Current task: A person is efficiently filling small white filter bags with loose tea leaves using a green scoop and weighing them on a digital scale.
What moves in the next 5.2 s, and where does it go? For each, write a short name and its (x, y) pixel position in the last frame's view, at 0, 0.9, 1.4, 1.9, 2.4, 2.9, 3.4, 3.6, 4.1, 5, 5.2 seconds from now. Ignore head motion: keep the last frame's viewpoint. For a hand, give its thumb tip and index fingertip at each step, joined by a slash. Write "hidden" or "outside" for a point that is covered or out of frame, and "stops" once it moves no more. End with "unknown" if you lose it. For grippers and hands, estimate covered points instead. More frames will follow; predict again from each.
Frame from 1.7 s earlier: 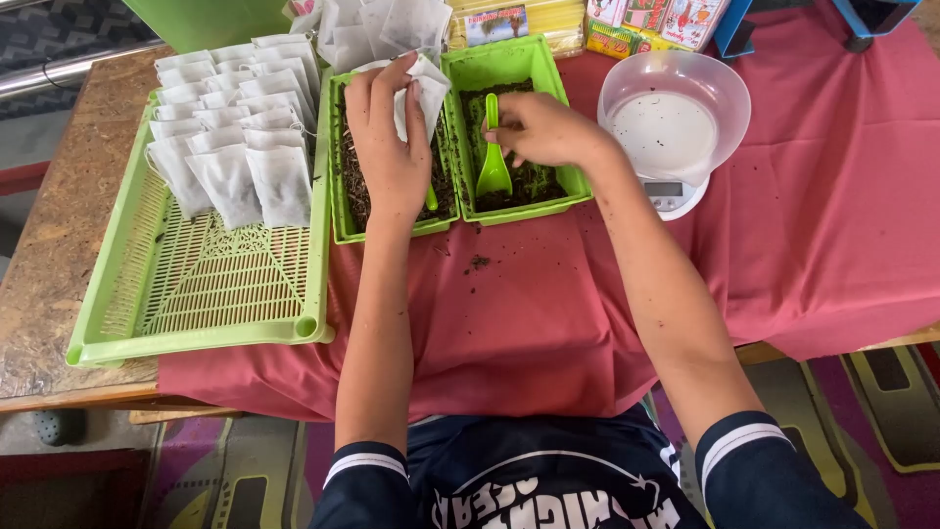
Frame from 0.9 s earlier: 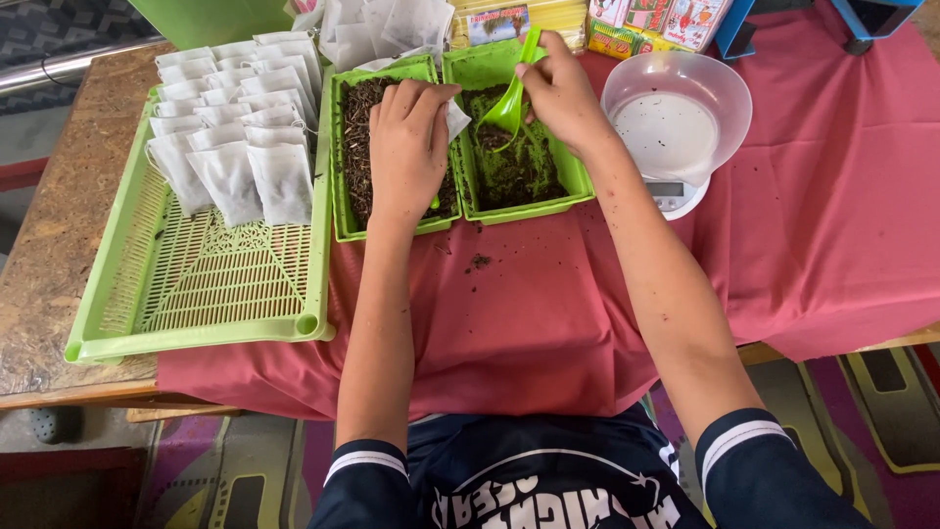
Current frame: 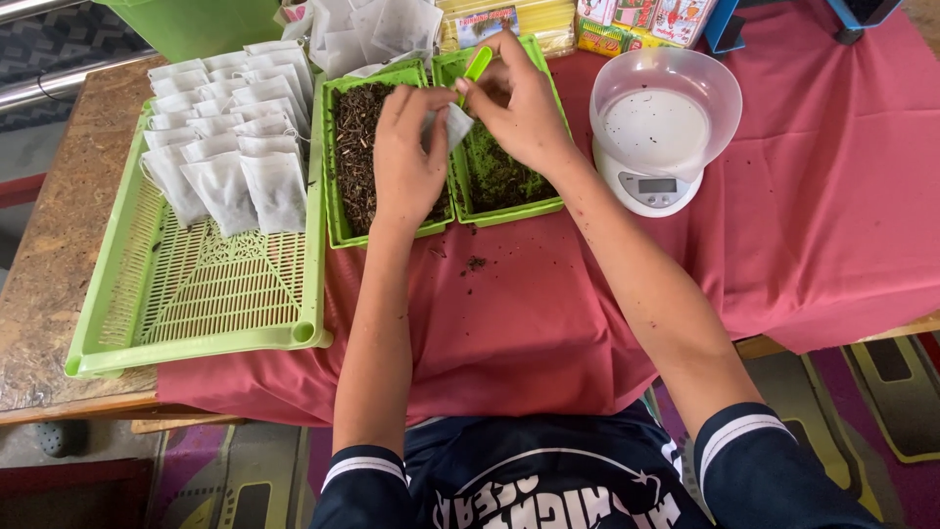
green plastic scoop: (464, 88) (500, 125) (500, 100) (479, 145) (470, 111) (506, 104) (496, 157) (495, 155) (512, 105) (500, 84) (468, 93)
white filter bag: (448, 125) (423, 111) (420, 110) (424, 111) (424, 113) (425, 113) (425, 114) (426, 114) (432, 118) (444, 131) (428, 132)
left hand: (442, 112)/(455, 96) (406, 97)/(420, 78) (405, 97)/(418, 78) (406, 98)/(420, 80) (407, 99)/(420, 80) (409, 99)/(423, 81) (408, 100)/(422, 81) (409, 102)/(422, 83) (418, 104)/(432, 87) (440, 112)/(455, 98) (439, 110)/(451, 94)
right hand: (455, 84)/(472, 62) (486, 106)/(482, 90) (494, 75)/(502, 57) (469, 124)/(471, 106) (481, 118)/(480, 108) (491, 73)/(506, 63) (474, 122)/(492, 118) (475, 121)/(495, 124) (522, 59)/(538, 78) (521, 35)/(538, 59) (472, 66)/(482, 57)

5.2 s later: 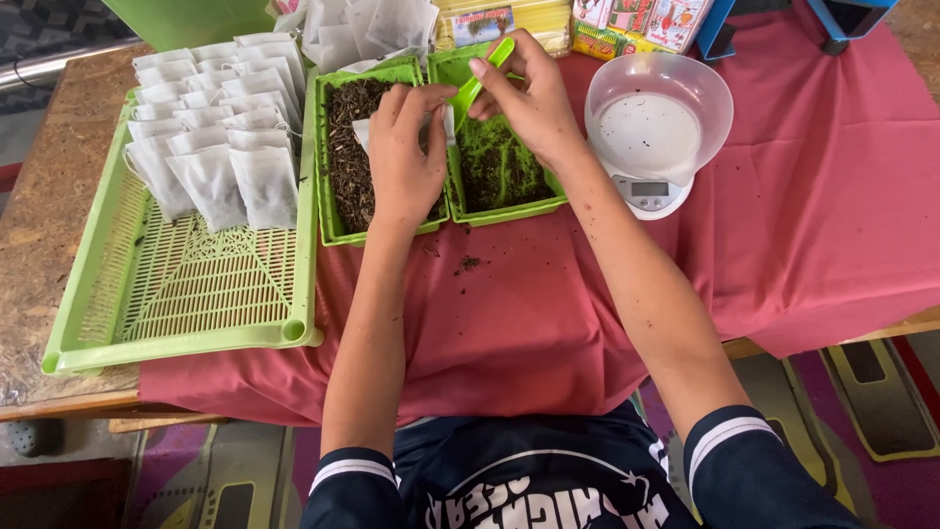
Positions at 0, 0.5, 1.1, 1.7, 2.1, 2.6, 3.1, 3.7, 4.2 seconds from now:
green plastic scoop: (468, 91) (472, 93) (465, 72) (500, 84) (488, 97) (479, 132) (493, 163) (508, 89) (494, 90)
white filter bag: (429, 129) (435, 124) (424, 117) (417, 116) (411, 113) (403, 111) (413, 118) (429, 128) (430, 127)
left hand: (440, 107)/(453, 91) (448, 106)/(455, 94) (406, 92)/(404, 70) (396, 93)/(390, 67) (389, 93)/(382, 65) (383, 90)/(375, 64) (392, 93)/(387, 69) (430, 109)/(432, 84) (444, 108)/(444, 94)
right hand: (473, 64)/(483, 56) (469, 77)/(490, 80) (488, 48)/(495, 41) (519, 30)/(532, 51) (488, 72)/(490, 70) (475, 102)/(508, 108) (481, 127)/(504, 133) (536, 37)/(543, 60) (517, 41)/(532, 65)

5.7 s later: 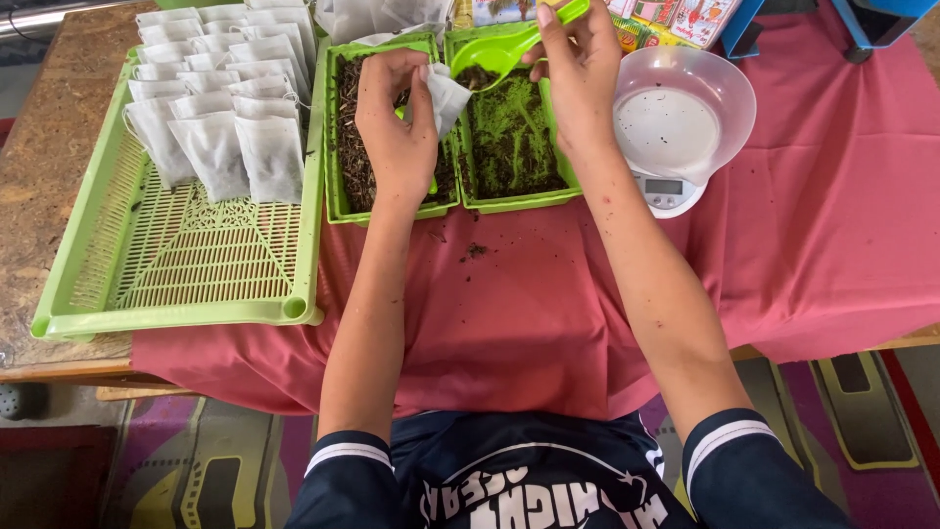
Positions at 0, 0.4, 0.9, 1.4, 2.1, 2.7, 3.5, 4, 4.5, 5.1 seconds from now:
green plastic scoop: (511, 47) (517, 79) (489, 124) (499, 115) (527, 123) (500, 115) (515, 99) (512, 84) (486, 91) (488, 88)
white filter bag: (442, 100) (437, 94) (434, 93) (431, 92) (432, 93) (433, 92) (447, 104) (456, 117) (444, 120) (450, 111)
left hand: (415, 74)/(425, 61) (414, 74)/(426, 58) (412, 73)/(423, 57) (411, 71)/(421, 57) (413, 74)/(425, 59) (412, 74)/(423, 58) (448, 82)/(456, 73) (473, 97)/(482, 87) (472, 96)/(481, 84) (489, 109)/(450, 66)
right hand: (543, 12)/outside (518, 46)/(536, 54) (472, 101)/(505, 100) (482, 79)/(509, 82) (505, 97)/(518, 107) (483, 74)/(517, 89) (521, 52)/(522, 74) (529, 35)/(528, 57) (487, 58)/(493, 68) (497, 61)/(495, 70)

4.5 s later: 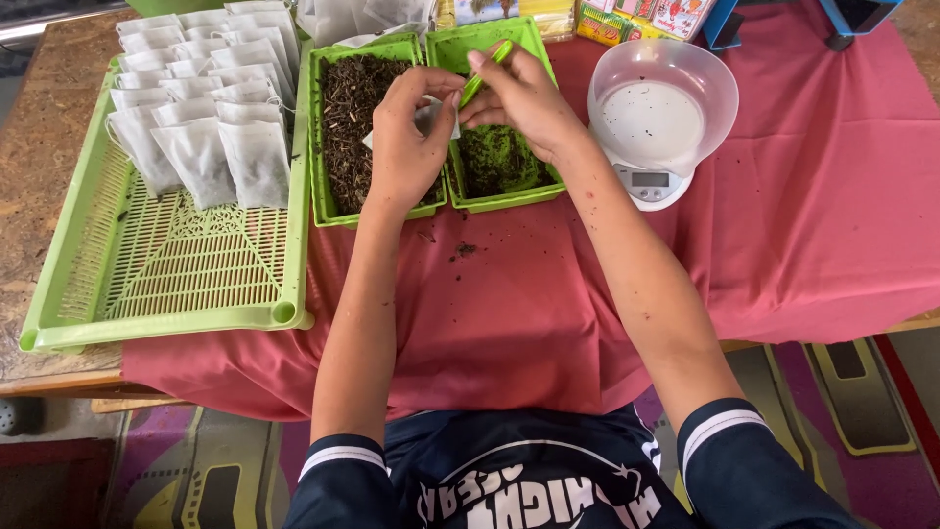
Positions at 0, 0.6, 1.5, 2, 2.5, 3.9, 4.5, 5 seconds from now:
green plastic scoop: (470, 90) (472, 87) (441, 66) (454, 21) (493, 72) (514, 128) (501, 145) (489, 144)
white filter bag: (427, 121) (434, 111) (415, 102) (408, 100) (417, 101) (427, 104) stops
left hand: (455, 95)/(463, 83) (472, 107)/(433, 66) (440, 88)/(422, 81) (422, 76)/(418, 77) (454, 88)/(432, 81) (457, 98)/(434, 57) (450, 106)/(432, 58) (452, 106)/(432, 56)
right hand: (469, 57)/(476, 67) (480, 60)/(479, 68) (462, 63)/(458, 53) (507, 20)/outside (499, 42)/(497, 40) (483, 76)/(507, 85) (474, 98)/(505, 116) (466, 99)/(500, 119)

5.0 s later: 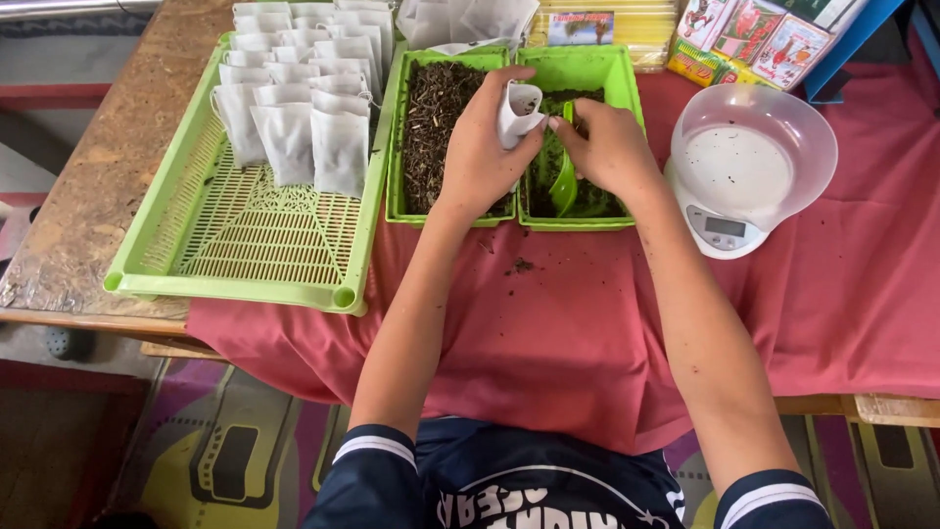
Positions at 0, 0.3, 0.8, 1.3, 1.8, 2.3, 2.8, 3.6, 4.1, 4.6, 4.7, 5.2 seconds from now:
green plastic scoop: (567, 166) (572, 155) (608, 87) (589, 62) (556, 56) (559, 49) (571, 82) (577, 99) (576, 98) (573, 101) (568, 103) (568, 86)
white filter bag: (519, 121) (518, 120) (516, 116) (520, 118) (506, 118) (508, 116) (493, 108) (486, 112) stops
left hand: (542, 126)/(533, 76) (544, 120)/(532, 75) (536, 119)/(524, 74) (549, 122)/(520, 58) (539, 105)/(506, 45) (541, 106)/(508, 54) (530, 90)/(501, 44) (524, 89)/(503, 66) (520, 87)/(501, 64) stops
right hand: (551, 119)/(583, 144) (568, 106)/(595, 131) (668, 36)/(656, 71) (645, 37)/(632, 44) (608, 60)/(596, 51) (615, 62)/(603, 50) (574, 93)/(570, 57) (582, 94)/(579, 82) (583, 88)/(583, 81) (586, 89)/(580, 89) (574, 92)/(576, 91) (589, 68)/(583, 70)

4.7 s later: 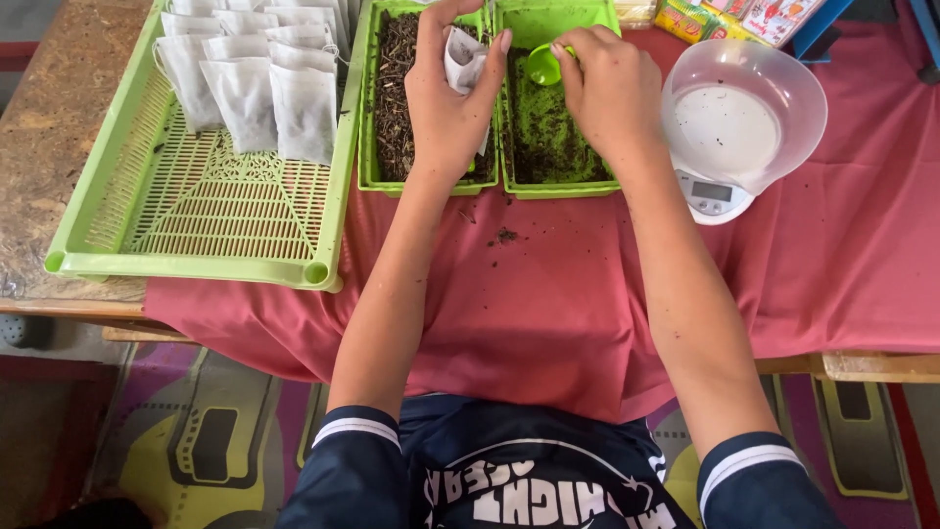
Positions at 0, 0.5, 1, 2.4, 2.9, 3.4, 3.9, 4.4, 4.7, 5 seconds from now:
green plastic scoop: (552, 60) (554, 39) (537, 61) (539, 107) (561, 77) (566, 23) (580, 38) (572, 63) (555, 135) (564, 91)
right hand: (558, 48)/(561, 48) (577, 17)/(570, 21) (558, 29)/(548, 43) (568, 43)/(551, 74) (591, 23)/(567, 49) (597, 14)/(582, 18) (589, 37)/(582, 20) (573, 40)/(580, 45) (527, 62)/(551, 112) (553, 33)/(568, 74)

